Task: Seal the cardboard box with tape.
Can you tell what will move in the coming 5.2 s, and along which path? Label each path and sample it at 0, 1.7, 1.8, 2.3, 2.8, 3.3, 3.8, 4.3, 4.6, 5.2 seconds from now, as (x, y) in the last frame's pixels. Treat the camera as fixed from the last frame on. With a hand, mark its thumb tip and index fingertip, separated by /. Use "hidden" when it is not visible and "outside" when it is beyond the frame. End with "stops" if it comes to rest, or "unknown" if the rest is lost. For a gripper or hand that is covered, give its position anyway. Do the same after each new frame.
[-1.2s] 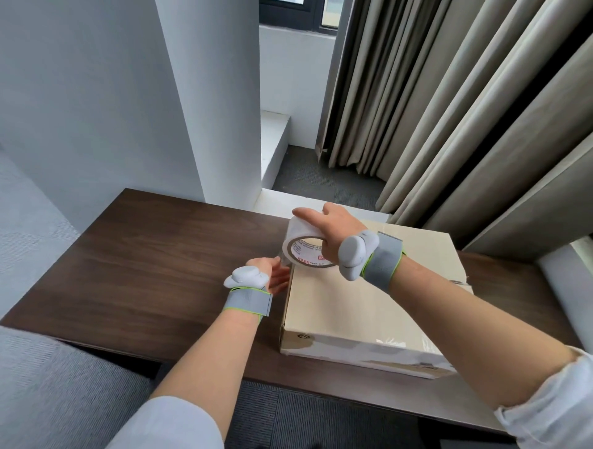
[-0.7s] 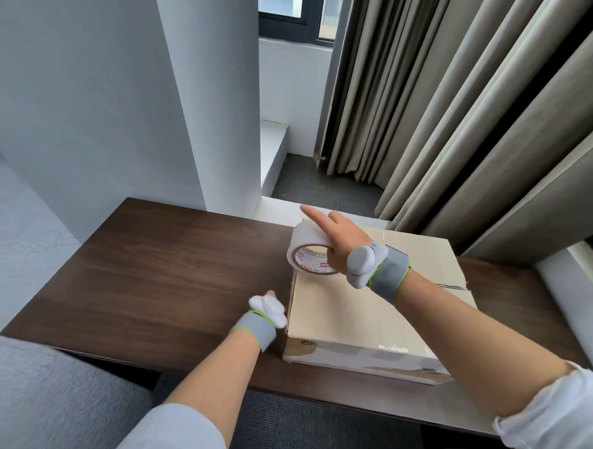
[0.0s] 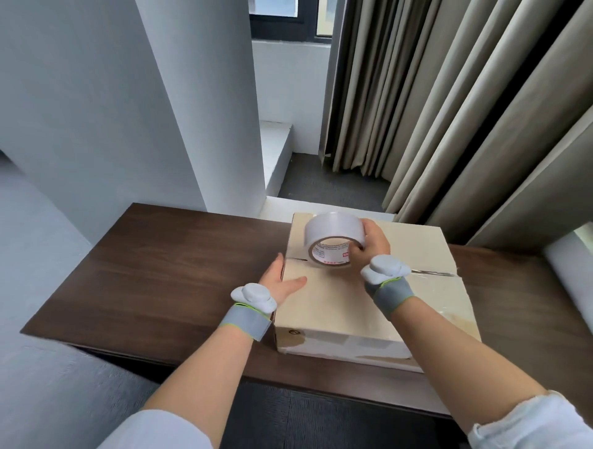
roll of clear tape: (334, 239) (450, 256) (452, 256) (460, 259) (510, 274) (507, 280) (501, 290) (483, 295) (490, 293) (490, 293)
left hand: (314, 279)/(284, 257) (356, 282)/(365, 219) (381, 290)/(389, 220) (404, 287)/(420, 223) (442, 301)/(448, 236) (448, 302)/(440, 260) unknown
right hand: (352, 243)/(351, 224) (468, 257)/(477, 253) (461, 260)/(461, 275) (478, 262)/(477, 268) (533, 273)/(533, 252) (532, 279)/(520, 240) (521, 298)/(507, 258) (511, 314)/(498, 272) (503, 306)/(493, 256) (297, 281)/(299, 246)

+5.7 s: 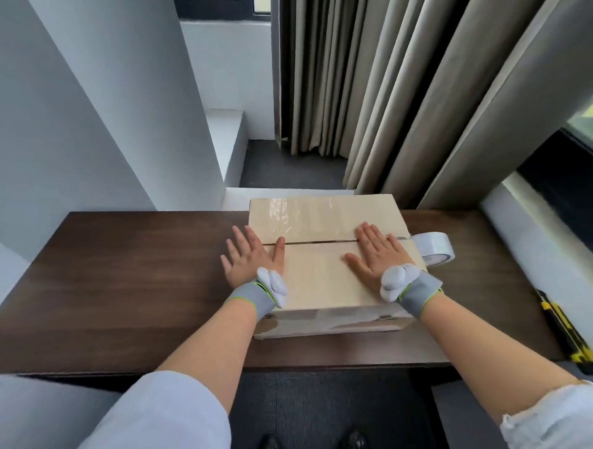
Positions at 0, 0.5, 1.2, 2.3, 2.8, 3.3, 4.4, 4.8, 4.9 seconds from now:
roll of clear tape: (432, 249) (432, 249) (419, 261) (427, 260) (427, 260) (427, 258) hidden hidden (433, 249)
yellow and black utility knife: (565, 331) (565, 331) (565, 331) (559, 319) (485, 305) (463, 300) (449, 314) (446, 318) (446, 318)
left hand: (278, 240)/(244, 226) (407, 229)/(399, 207) (408, 231)/(397, 204) (515, 297)/(508, 289) (431, 247)/(415, 246) (412, 252)/(424, 242) unknown
right hand: (344, 252)/(354, 224) (421, 244)/(427, 228) (416, 240)/(430, 248) (547, 329)/(556, 324) (475, 294)/(475, 289) (437, 284)/(444, 283) (428, 301)/(431, 299) unknown

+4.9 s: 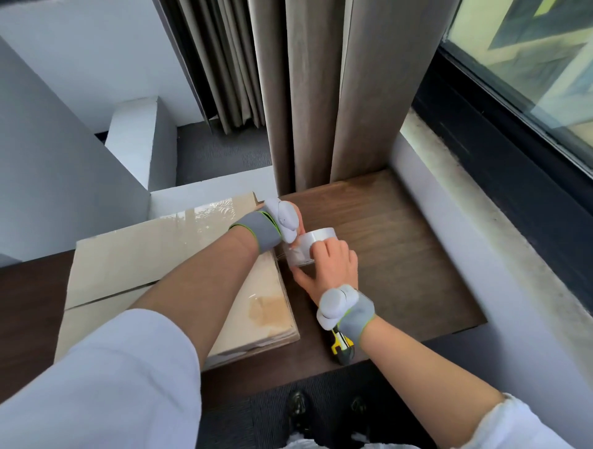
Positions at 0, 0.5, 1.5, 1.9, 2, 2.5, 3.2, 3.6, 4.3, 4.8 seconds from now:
roll of clear tape: (309, 246) (300, 248) (312, 261) (306, 254) (306, 254) (262, 228) (130, 281) (123, 304) (81, 373) (73, 348)
right hand: (297, 268)/(317, 264) (308, 249)/(313, 256) (317, 241)/(326, 252) (318, 234)/(327, 244) (316, 233)/(322, 245) (260, 188)/(260, 200) (138, 237)/(138, 248) (127, 328)/(136, 327) outside (136, 401)/(135, 412)

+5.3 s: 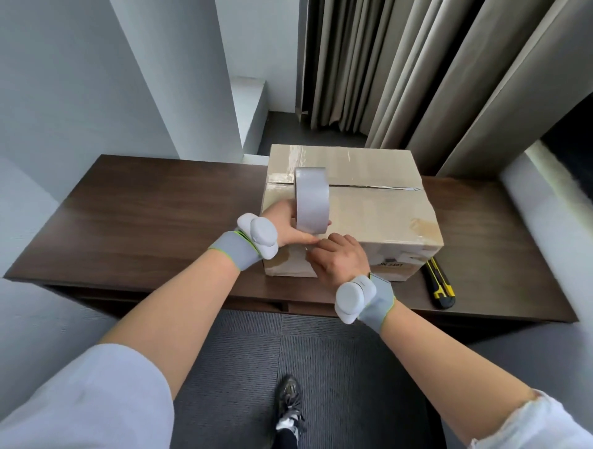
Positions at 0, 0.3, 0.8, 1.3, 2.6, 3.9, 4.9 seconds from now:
roll of clear tape: (311, 200) (336, 196) (330, 204) (343, 196) stops
left hand: (317, 239)/(323, 219) (332, 239)/(325, 222) (335, 242)/(311, 222) (351, 234)/(336, 225) (349, 236)/(336, 218) (342, 233)/(345, 214) (351, 189)/(341, 203)
right hand: (315, 250)/(315, 258) (329, 255)/(330, 260) (327, 257)/(330, 266) (341, 251)/(344, 263) (332, 249)/(335, 259) (331, 255)/(331, 267) (324, 266)/(316, 266)

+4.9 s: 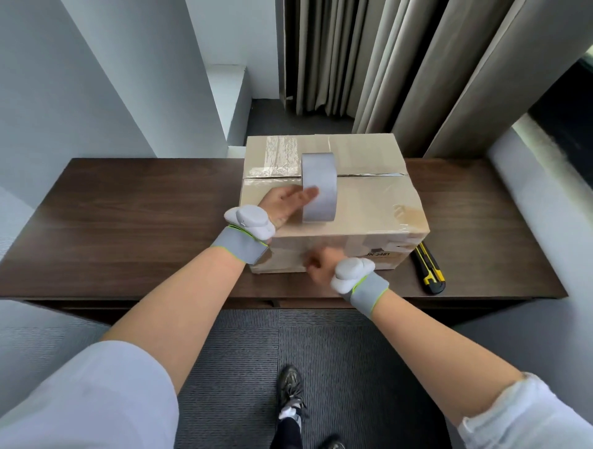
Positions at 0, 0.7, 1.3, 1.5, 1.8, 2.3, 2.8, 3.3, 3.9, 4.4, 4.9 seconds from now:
roll of clear tape: (319, 187) (324, 195) (339, 166) (354, 164) (363, 162) (264, 164) (205, 200) (219, 211) (215, 215) stops
cardboard box: (329, 200) (325, 194) (298, 197) (307, 205) (305, 210) stops
yellow and black utility knife: (427, 266) (427, 266) (427, 266) (427, 266) (427, 266) (427, 266) (427, 266) (427, 266) (427, 266) (420, 244) (412, 259)
left hand: (329, 183)/(322, 197) (287, 169)/(284, 152) (254, 179)/(237, 176) (270, 198)/(243, 182) (337, 187)/(314, 132) (260, 157)/(290, 128) (184, 217)/(215, 158) (221, 204)/(225, 171) (215, 213)/(222, 176) (405, 210)/(413, 199) (403, 200)/(405, 200)
right hand: (310, 263)/(303, 262) (338, 216)/(332, 241) (361, 191)/(358, 170) (362, 172)/(374, 166) (385, 164)/(390, 168) (357, 195)/(356, 178) (332, 178)/(355, 166) (322, 184)/(355, 165) (247, 184)/(255, 168) (418, 246)/(422, 244) (412, 261)/(420, 258)

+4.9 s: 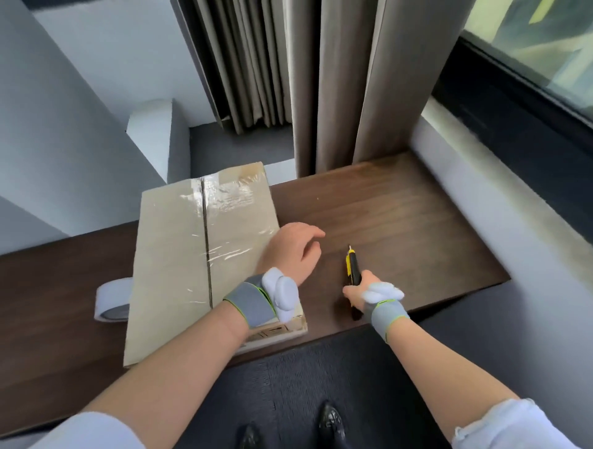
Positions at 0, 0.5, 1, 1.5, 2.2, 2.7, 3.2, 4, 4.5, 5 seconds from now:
roll of clear tape: (115, 300) (116, 302) (106, 308) (95, 321) (97, 325) (76, 335) (63, 324) (176, 186) (218, 187) (247, 180)
yellow and black utility knife: (353, 282) (162, 234) (135, 259) (107, 286) (92, 305) (165, 284) stops
left hand: (312, 240)/(319, 234) (122, 270)/(131, 254) (131, 286)/(142, 269) (125, 282)/(122, 288) (126, 279)/(118, 289) (112, 288)/(96, 301) (96, 276)/(87, 287) (220, 144)/(218, 148) (244, 150)/(247, 155) (252, 179)/(239, 176)
right hand: (351, 287)/(361, 280) (166, 248)/(169, 246) (133, 275)/(138, 272) (100, 302)/(122, 290) (84, 322)/(103, 319) (110, 291)/(147, 249) (127, 342)/(146, 336) (221, 158)/(221, 159) (254, 167)/(259, 170) (283, 186)/(286, 189)

